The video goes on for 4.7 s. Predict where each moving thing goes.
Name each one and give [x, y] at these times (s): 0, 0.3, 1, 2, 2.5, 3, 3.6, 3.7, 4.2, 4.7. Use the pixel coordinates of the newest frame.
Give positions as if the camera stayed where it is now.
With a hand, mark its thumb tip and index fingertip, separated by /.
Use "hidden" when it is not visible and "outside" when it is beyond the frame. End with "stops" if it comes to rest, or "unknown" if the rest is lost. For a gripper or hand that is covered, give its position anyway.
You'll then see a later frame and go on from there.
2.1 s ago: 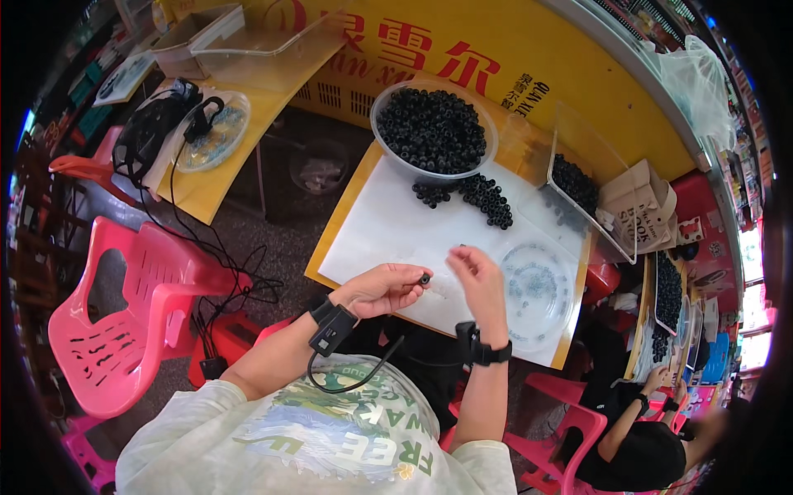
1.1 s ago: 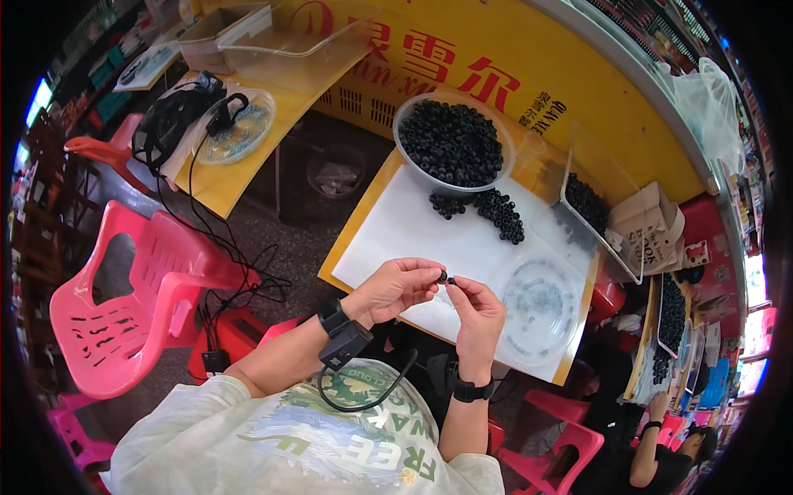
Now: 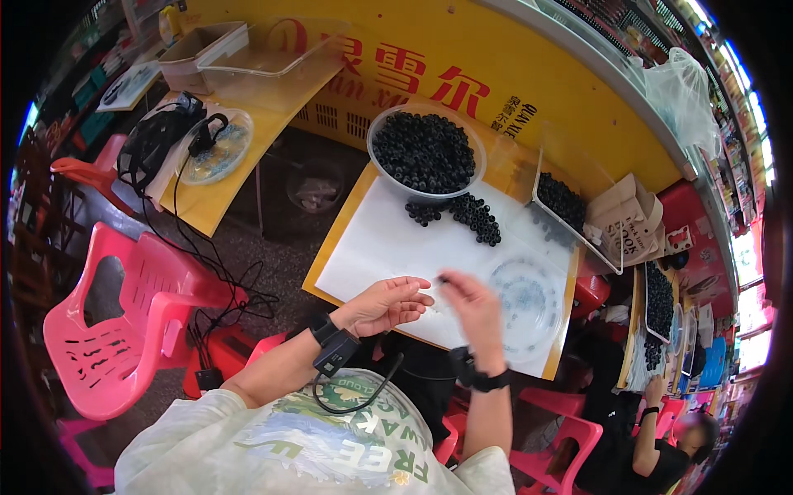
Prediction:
black ring bead: hidden hidden hidden [403, 223] [396, 237] [410, 291] [471, 308] [473, 310] [499, 325] hidden
tiny translucent blue insert: hidden hidden hidden hidden [533, 346] [509, 327] [512, 317] [513, 318] [506, 330] [508, 335]
left hand: [414, 286]/[426, 285] [400, 261]/[410, 261] [424, 260]/[424, 222] [401, 232]/[402, 218] [391, 238]/[396, 232] [406, 289]/[413, 284] [469, 304]/[476, 305] [471, 307]/[479, 307] [502, 332]/[507, 327] [506, 336]/[509, 331]
right hand: [451, 285]/[453, 269] [558, 207]/[575, 191] [434, 245]/[444, 219] [466, 253]/[464, 247] [539, 354]/[540, 348] [507, 331]/[511, 322] [513, 325]/[514, 321] [514, 326]/[515, 322] [511, 335]/[510, 329] [509, 341]/[508, 334]

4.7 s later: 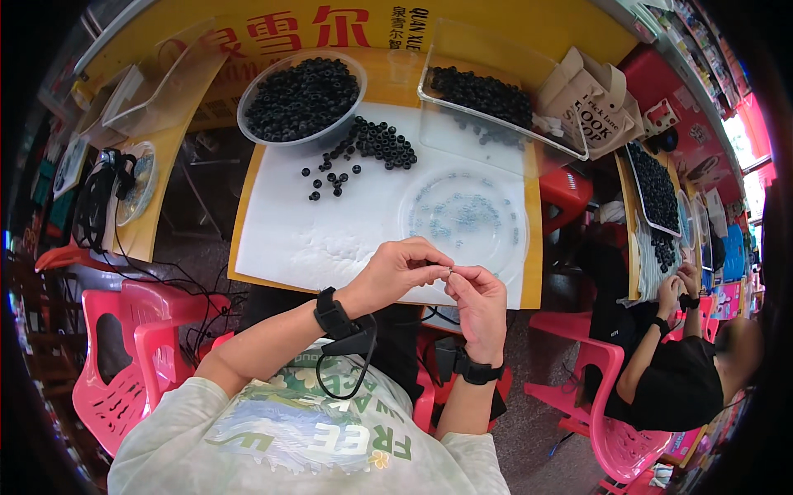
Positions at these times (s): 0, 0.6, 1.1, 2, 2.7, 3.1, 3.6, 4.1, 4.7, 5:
black ring bead: hidden hidden [429, 238] [357, 261] [290, 234] [291, 233] [303, 227] [312, 235] [322, 264] [435, 119]
tiny translucent blue insert: [451, 271] [471, 266] [483, 273] [353, 263] hidden hidden hidden hidden hidden hidden
small black plug: hidden hidden hidden hidden [370, 153] [358, 157] [308, 231] hidden hidden hidden
left hand: [443, 273]/[449, 266] [446, 267]/[445, 262] [427, 242]/[440, 238] [345, 262]/[357, 252] [281, 238]/[288, 228] [281, 238]/[287, 227] [292, 230]/[302, 219] [304, 235]/[316, 224] [313, 262]/[331, 248] [309, 239]/[328, 235]
right hand: [454, 278]/[452, 270] [472, 272]/[478, 264] [483, 280]/[487, 272] [358, 270]/[356, 257] [376, 158]/[374, 153] [362, 159]/[363, 152] [311, 237]/[314, 227] [315, 246]/[319, 236] [319, 274]/[315, 252] [436, 135]/[443, 115]

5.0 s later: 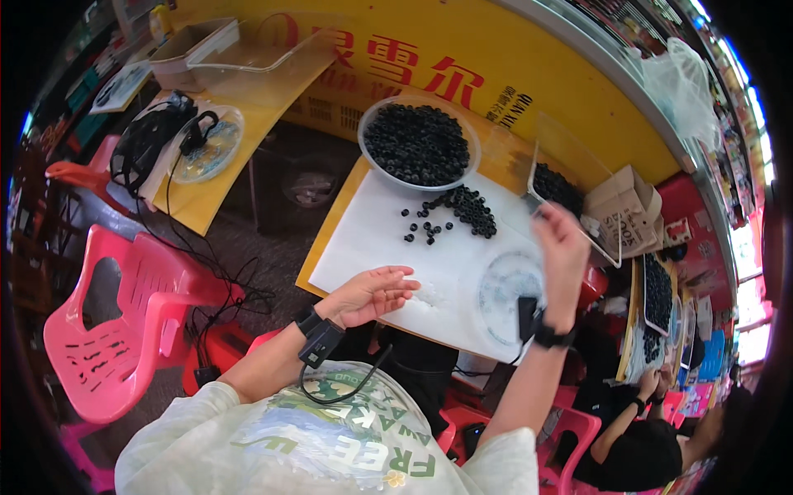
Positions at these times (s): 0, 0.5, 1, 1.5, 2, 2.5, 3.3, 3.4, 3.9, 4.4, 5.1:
black ring bead: hidden [414, 227] [396, 261] [397, 264] [403, 270] [440, 289] [406, 278] [405, 276] [413, 274] [414, 276] [408, 291]
small black plug: hidden hidden hidden [441, 262] [438, 262] [438, 262] [443, 258] [440, 261] [420, 278] hidden hidden
tiny translucent blue insert: hidden hidden hidden hidden [509, 323] [442, 298] hidden hidden hidden hidden hidden
left hand: [400, 275]/[412, 275] [381, 270]/[389, 266] [389, 262]/[396, 254] [390, 265]/[396, 259] [395, 268]/[401, 266] [432, 284]/[439, 280] [399, 274]/[405, 275] [396, 272]/[403, 273] [404, 268]/[411, 269] [406, 271]/[414, 268] [405, 284]/[411, 278]
right hand: [536, 228]/[543, 212] [413, 245]/[411, 241] [404, 265]/[402, 258] [439, 264]/[444, 256] [509, 327]/[512, 322] [451, 304]/[457, 296] [444, 261]/[445, 254] [442, 262]/[443, 255] [424, 283]/[423, 272] [419, 287]/[422, 279] [408, 301]/[411, 281]

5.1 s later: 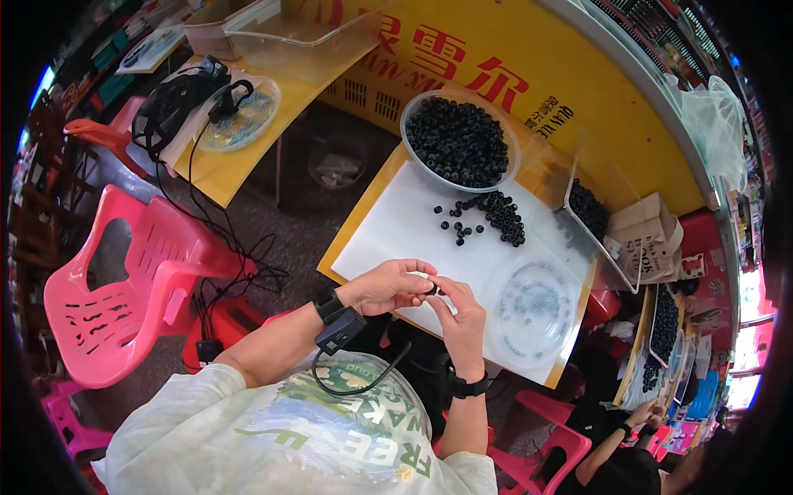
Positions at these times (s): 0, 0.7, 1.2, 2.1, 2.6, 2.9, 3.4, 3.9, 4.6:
black ring bead: hidden hidden [459, 246] [439, 288] [437, 291] [450, 292] [453, 287] [446, 279] [411, 258]
tiny translucent blue insert: hidden hidden hidden hidden [538, 317] [528, 312] [461, 281] hidden hidden
left hand: [431, 282]/[436, 276] [407, 248]/[424, 256] [409, 255]/[420, 254] [433, 284]/[439, 280] [432, 288]/[438, 284] [442, 289]/[451, 283] [444, 285]/[455, 277] [436, 278]/[445, 271] [402, 257]/[410, 251]
right hand: [431, 300]/[437, 280] [592, 213]/[610, 196] [451, 249]/[457, 243] [541, 319]/[544, 315] [539, 322]/[543, 315] [533, 317]/[532, 309] [465, 291]/[468, 284] [447, 290]/[452, 277] [456, 220]/[456, 216]

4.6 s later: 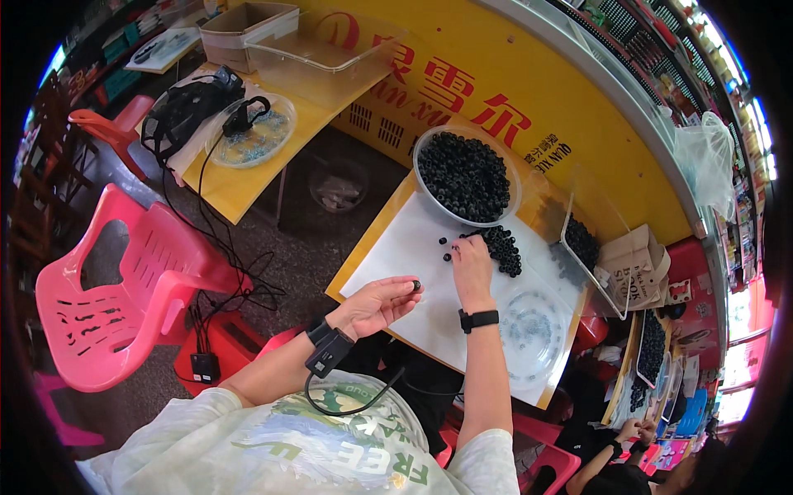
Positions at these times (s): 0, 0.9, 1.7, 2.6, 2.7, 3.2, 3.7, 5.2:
black ring bead: [416, 286] [445, 302] [434, 325] hidden hidden hidden hidden hidden
left hand: [408, 284]/[415, 279] [437, 299]/[445, 294] [434, 318]/[444, 305] [440, 263]/[436, 235] [447, 266]/[444, 237] [481, 276]/[480, 247] [445, 199]/[453, 164] [515, 150]/[507, 153]
right hand: [457, 251]/[457, 246] [451, 313]/[456, 304] [433, 334]/[438, 314] [567, 287]/[587, 267] [548, 318]/[560, 300] [500, 358]/[504, 346] [515, 233]/[516, 214] [520, 158]/[497, 149]

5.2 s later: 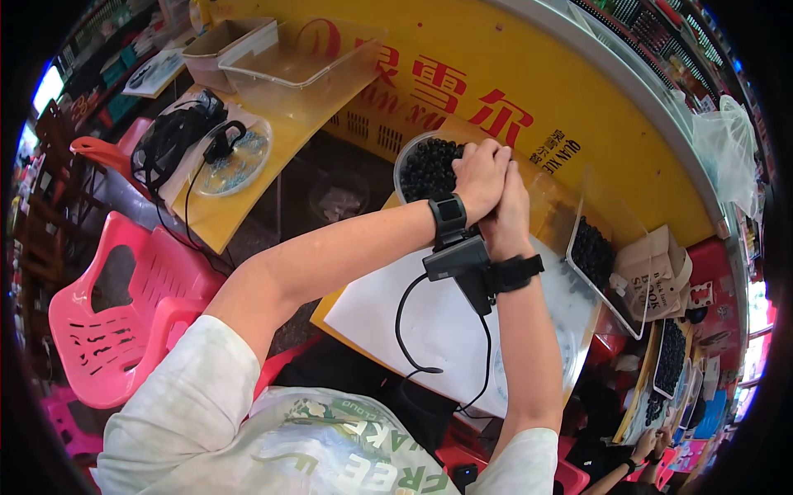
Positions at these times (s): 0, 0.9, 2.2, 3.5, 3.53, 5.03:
handful of black beads: [488, 173] [475, 286] [453, 287] stops
black ring bead: hidden hidden hidden [409, 315] [418, 323] [405, 335]
left hand: [508, 153]/[501, 156] [466, 278]/[472, 272] [392, 291]/[392, 281] [399, 319]/[405, 306] [409, 328]/[415, 315] [396, 336]/[401, 328]
right hand: [514, 162]/[487, 153] [472, 291]/[480, 276] [476, 338]/[470, 314] [541, 373]/[543, 372] [541, 374]/[542, 373] [515, 296]/[517, 295]

